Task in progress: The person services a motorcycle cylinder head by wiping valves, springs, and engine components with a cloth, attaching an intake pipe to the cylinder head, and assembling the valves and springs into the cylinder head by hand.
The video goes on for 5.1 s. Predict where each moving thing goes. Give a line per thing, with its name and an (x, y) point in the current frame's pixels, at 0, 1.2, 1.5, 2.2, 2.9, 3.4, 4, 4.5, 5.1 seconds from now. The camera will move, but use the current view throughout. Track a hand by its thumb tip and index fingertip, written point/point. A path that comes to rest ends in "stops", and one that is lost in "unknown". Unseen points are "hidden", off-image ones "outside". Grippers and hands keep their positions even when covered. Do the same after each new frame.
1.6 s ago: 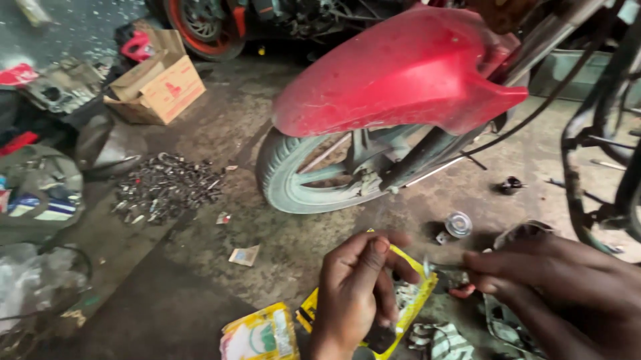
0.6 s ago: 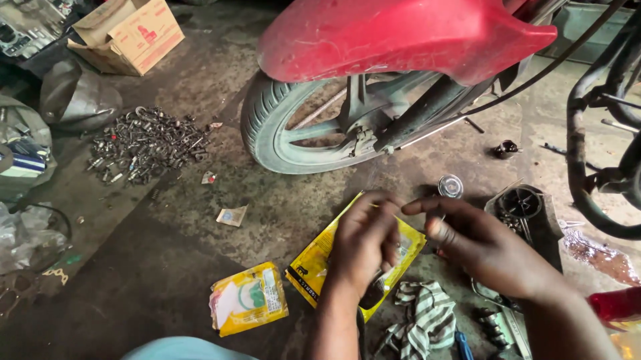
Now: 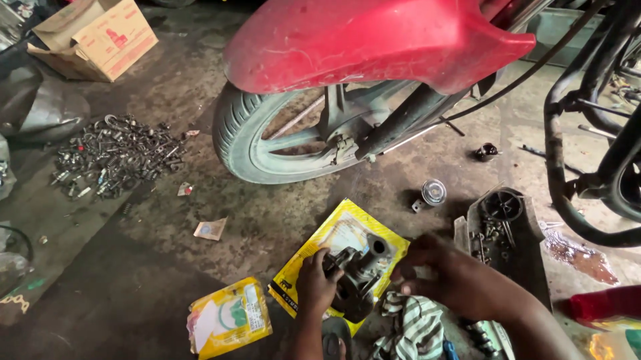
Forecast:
cylinder head with intake pipe: (356, 280) (370, 264) (366, 263) (372, 260) (364, 275) (374, 278) (363, 252) (377, 247) (375, 255)
striped cloth: (411, 328) (411, 328) (411, 328) (411, 328) (411, 328) (411, 328) (411, 328) (403, 316) (414, 329)
left hand: (343, 271)/(328, 251) (358, 259)/(343, 242) (357, 258)/(343, 241) (361, 255)/(344, 239) (364, 231)/(346, 226) (393, 223)/(381, 210) (356, 243)/(347, 233) (370, 249)/(364, 234) (395, 293)/(397, 271)
right hand: (402, 289)/(395, 272) (384, 270)/(381, 256) (373, 288)/(373, 253) (391, 312)/(379, 265) (359, 308)/(377, 261) (391, 279)/(384, 277) (369, 263)/(363, 261) (401, 300)/(410, 278) (475, 271)/(475, 266)

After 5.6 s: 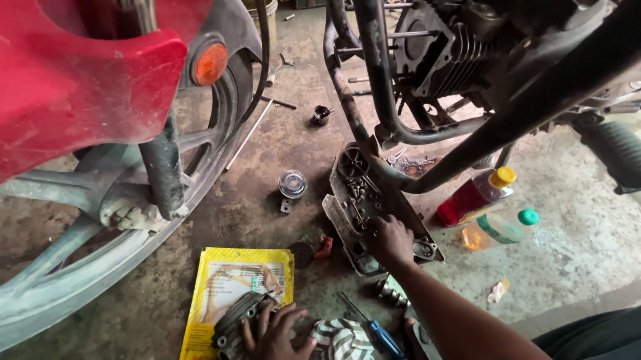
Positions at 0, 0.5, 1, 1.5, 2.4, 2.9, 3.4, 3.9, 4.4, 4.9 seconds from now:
cylinder head with intake pipe: (246, 324) outside outside outside outside outside outside hidden hidden hidden
striped cloth: (342, 341) (342, 341) (320, 330) (248, 347) (299, 300) outside (236, 333) outside outside (198, 335)
coiled valve spring: hidden (293, 288) (275, 319) (270, 326) (262, 339) hidden hidden hidden hidden hidden
left hand: (311, 342)/(300, 308) (304, 292)/(296, 269) (269, 319)/(270, 311) (276, 329)/(279, 318) (249, 340)/(242, 331) (238, 344)/(222, 319) (234, 339)/(232, 309) (226, 339)/(222, 311) (239, 359)/(241, 334) (225, 330)/(194, 308)
right hand: (361, 237)/(367, 227) (315, 305)/(320, 255) (333, 303)/(336, 305) (263, 308)/(267, 287) (314, 272)/(283, 270) (259, 297)/(249, 283) (252, 314)/(253, 290) (234, 311)/(219, 304) (231, 321)/(227, 303) (211, 340)/(196, 316)

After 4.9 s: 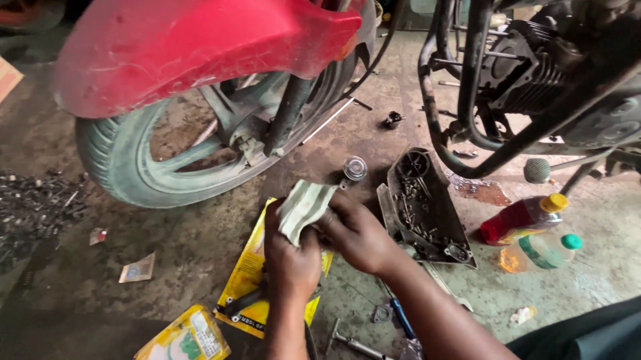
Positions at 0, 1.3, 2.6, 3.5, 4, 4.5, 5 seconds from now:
cylinder head with intake pipe: hidden (289, 266) (276, 237) (293, 234) stops
striped cloth: (306, 210) (383, 326) (355, 283) stops
left hand: (312, 225)/(296, 203) (293, 275)/(292, 277) (314, 252)/(306, 249) (312, 264)/(296, 245) (317, 264)/(302, 244) (314, 263)/(308, 257) (314, 265)/(307, 251)
right hand: (315, 213)/(304, 202) (359, 312)/(358, 310) (348, 254)/(342, 242) (341, 252)/(336, 251) (347, 257)/(345, 252) (409, 210)/(414, 214) (413, 214)/(415, 205)

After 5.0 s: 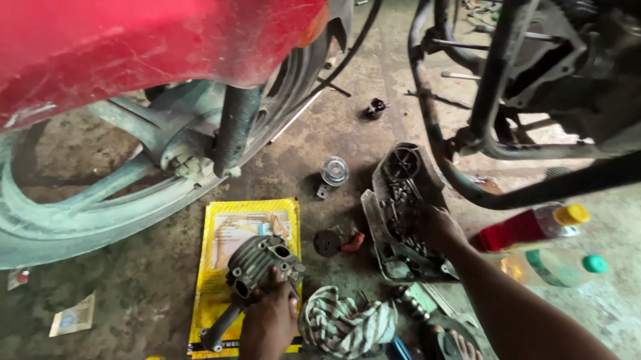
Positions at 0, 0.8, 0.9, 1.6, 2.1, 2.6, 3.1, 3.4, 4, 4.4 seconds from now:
cylinder head with intake pipe: (264, 267) (270, 265) (263, 271) (244, 301) stops
striped cloth: (347, 322) (347, 322) (347, 322) (347, 322) (342, 338) (326, 351) (287, 350) (269, 337) outside outside
small metal spring retainer: hidden hidden hidden (294, 294) (279, 294) (265, 306) (244, 324) (238, 307) (236, 312) hidden
left hand: (296, 302)/(288, 283) (287, 276)/(274, 282) (286, 287)/(278, 277) (300, 307)/(294, 288) (285, 304)/(282, 292) (276, 308)/(279, 297) (266, 322)/(254, 298) (262, 311)/(241, 298) (253, 320)/(237, 304) (225, 322)/(203, 305)
right hand: (415, 223)/(417, 211) (396, 208)/(399, 211) (361, 231)/(357, 229) (309, 293)/(311, 292) (333, 314)/(337, 310) (335, 346)/(292, 324) (308, 348)/(284, 253) (265, 343)/(271, 259) (303, 316)/(314, 286) (321, 347)/(320, 325)

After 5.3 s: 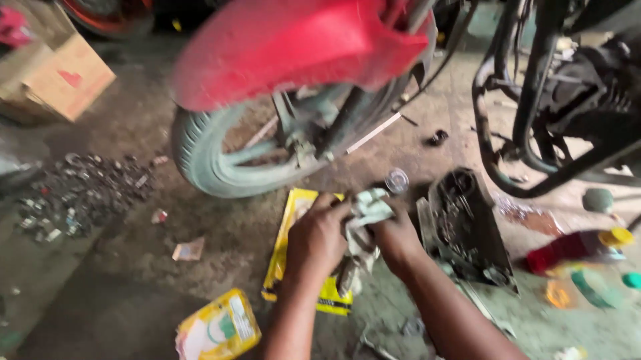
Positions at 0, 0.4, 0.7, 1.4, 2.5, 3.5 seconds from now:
striped cloth: (363, 232) (363, 246) (356, 238) (353, 234) (363, 234) (368, 229)
left hand: (341, 224)/(351, 208) (332, 221)/(346, 191) (345, 210)/(347, 197) (333, 206)/(338, 199) (344, 201)/(341, 183) (356, 209)/(350, 194)
right hand: (368, 216)/(361, 206) (357, 211)/(351, 204) (352, 211)/(346, 203) (354, 212)/(348, 204) (364, 217)/(360, 201) (365, 210)/(361, 197)

